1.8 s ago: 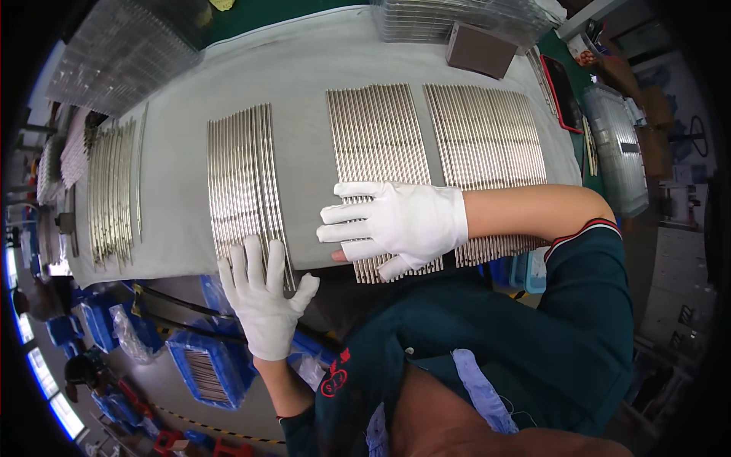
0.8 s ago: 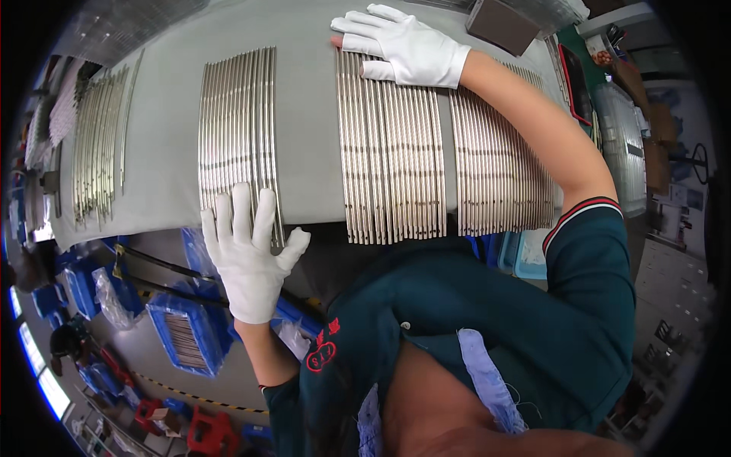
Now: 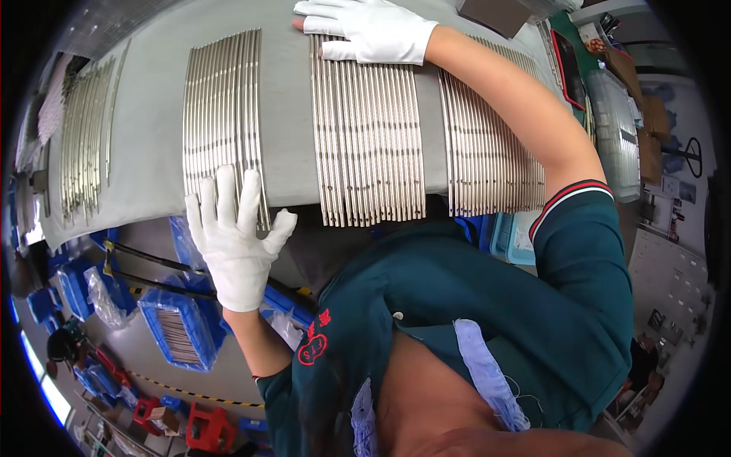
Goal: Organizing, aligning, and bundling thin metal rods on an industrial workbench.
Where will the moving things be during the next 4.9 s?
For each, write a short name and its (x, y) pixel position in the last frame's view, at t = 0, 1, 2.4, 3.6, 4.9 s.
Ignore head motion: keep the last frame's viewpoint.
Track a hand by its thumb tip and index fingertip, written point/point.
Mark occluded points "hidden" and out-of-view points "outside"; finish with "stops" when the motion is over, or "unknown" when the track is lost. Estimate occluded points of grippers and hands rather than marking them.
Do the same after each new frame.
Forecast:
large bundle of thin metal rods: (365, 131) (274, 119) (268, 112) (262, 115) (264, 118)
left hand: (285, 213)/(251, 171) (275, 212)/(241, 160) (263, 206)/(237, 154) (255, 213)/(229, 159) (252, 220)/(232, 165)
right hand: (320, 59)/(302, 27) (378, 121)/(379, 65) (468, 241)/(416, 224) (443, 250)/(418, 209) (414, 67)/(397, 19)

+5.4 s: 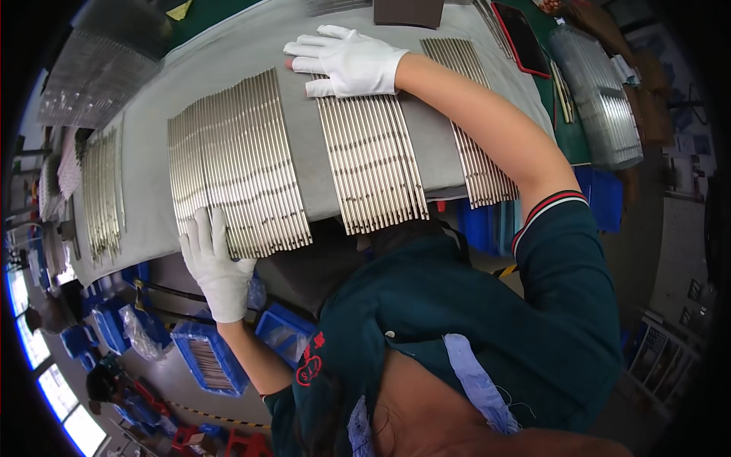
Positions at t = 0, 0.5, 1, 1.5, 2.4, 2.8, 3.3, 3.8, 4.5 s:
large bundle of thin metal rods: (235, 166) (237, 164) (269, 160) (265, 155) (263, 155) (265, 157) (259, 155) (257, 161) (249, 168)
smaller row of thin metal rods: (474, 135) (474, 135) (474, 135) (464, 127) (460, 123) (452, 112) (441, 116) (392, 132) (432, 117)
left hand: (243, 251)/(215, 209) (244, 245)/(214, 206) (241, 243)/(213, 206) (238, 241)/(204, 208) (245, 241)/(203, 209) (245, 243)/(206, 211) (242, 243)/(213, 206) (267, 248)/(220, 208) (332, 180)/(302, 134)
right hand: (305, 93)/(291, 62) (333, 80)/(317, 52) (315, 79)/(292, 33) (408, 109)/(386, 70) (394, 140)/(365, 101) (420, 201)/(392, 162) (402, 213)/(366, 169) (350, 187)/(316, 157) (446, 169)/(430, 119)

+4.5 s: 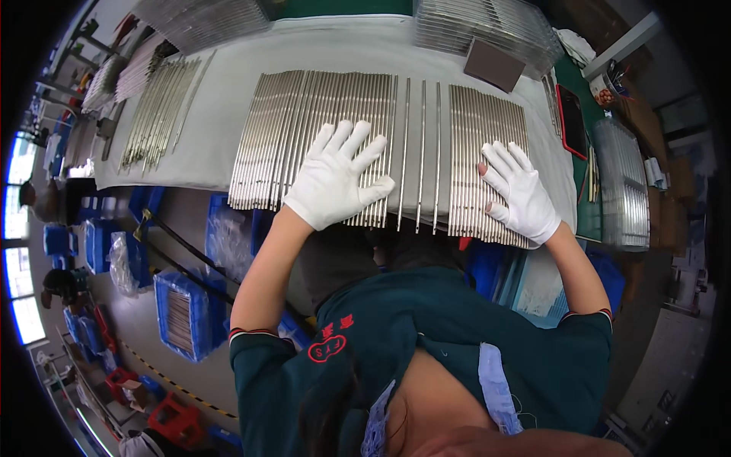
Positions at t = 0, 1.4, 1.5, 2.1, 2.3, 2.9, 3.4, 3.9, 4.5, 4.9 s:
large bundle of thin metal rods: (320, 146) (370, 139) (369, 139) (365, 143) (365, 142) (360, 160) (353, 162) (384, 171) (362, 43) (351, 86)
left hand: (388, 184)/(376, 138) (322, 146)/(303, 109) (320, 150)/(301, 114) (355, 75)/(355, 66) (361, 75)/(359, 63) (360, 95)/(354, 81) (292, 187)/(304, 158) (398, 219)/(419, 214) (387, 30)/(375, 12) (389, 72)/(379, 31)
right hand: (482, 209)/(481, 165) (474, 194)/(470, 152) (468, 194)/(462, 152) (372, 89)/(384, 70) (368, 83)/(382, 69) (364, 101)/(377, 84) (421, 226)/(409, 177) (400, 222)/(388, 166) (346, 87)/(343, 82) (349, 157)/(336, 128)

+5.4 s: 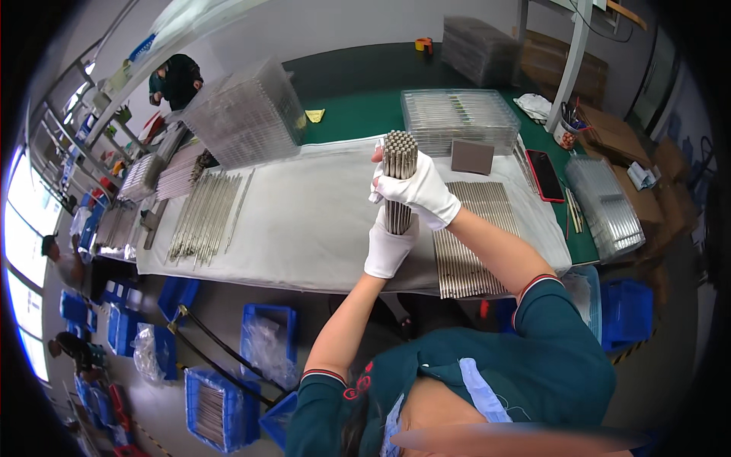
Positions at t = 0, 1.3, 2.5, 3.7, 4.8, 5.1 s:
large bundle of thin metal rods: (399, 185) (382, 347) (333, 335) (388, 350) (391, 354) (387, 342)
left hand: (415, 215)/(401, 204) (366, 333)/(375, 326) (294, 304)/(297, 311) (406, 351)/(394, 332) (408, 355)/(400, 339) (404, 344)/(391, 330)
right hand: (369, 185)/(366, 156) (363, 362)/(352, 341) (388, 335)/(376, 317) (398, 356)/(379, 334) (397, 358)/(381, 338) (393, 351)/(378, 326)

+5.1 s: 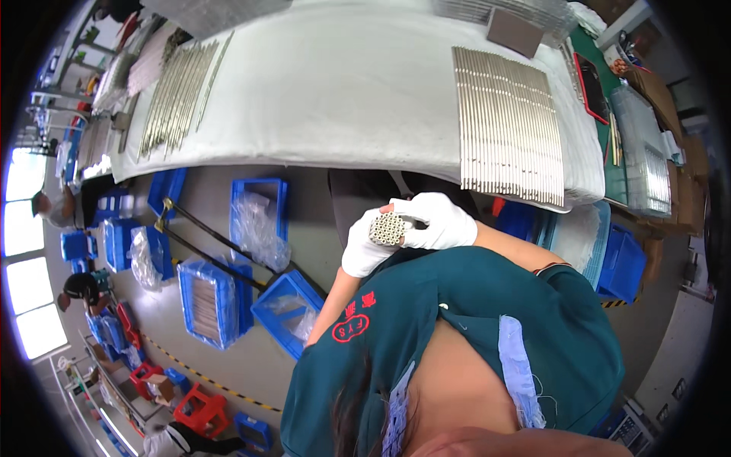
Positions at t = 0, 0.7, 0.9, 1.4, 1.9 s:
large bundle of thin metal rods: (387, 230) (371, 84) (389, 48) (434, 110) (450, 117)
left hand: (405, 232)/(393, 213) (426, 119)/(401, 73) (420, 61)/(388, 25) (431, 118)/(427, 105) (404, 80)/(376, 28)
right hand: (393, 244)/(378, 210) (340, 122)/(333, 77) (342, 38)/(339, 15) (483, 85)/(414, 158) (442, 155)/(427, 143)

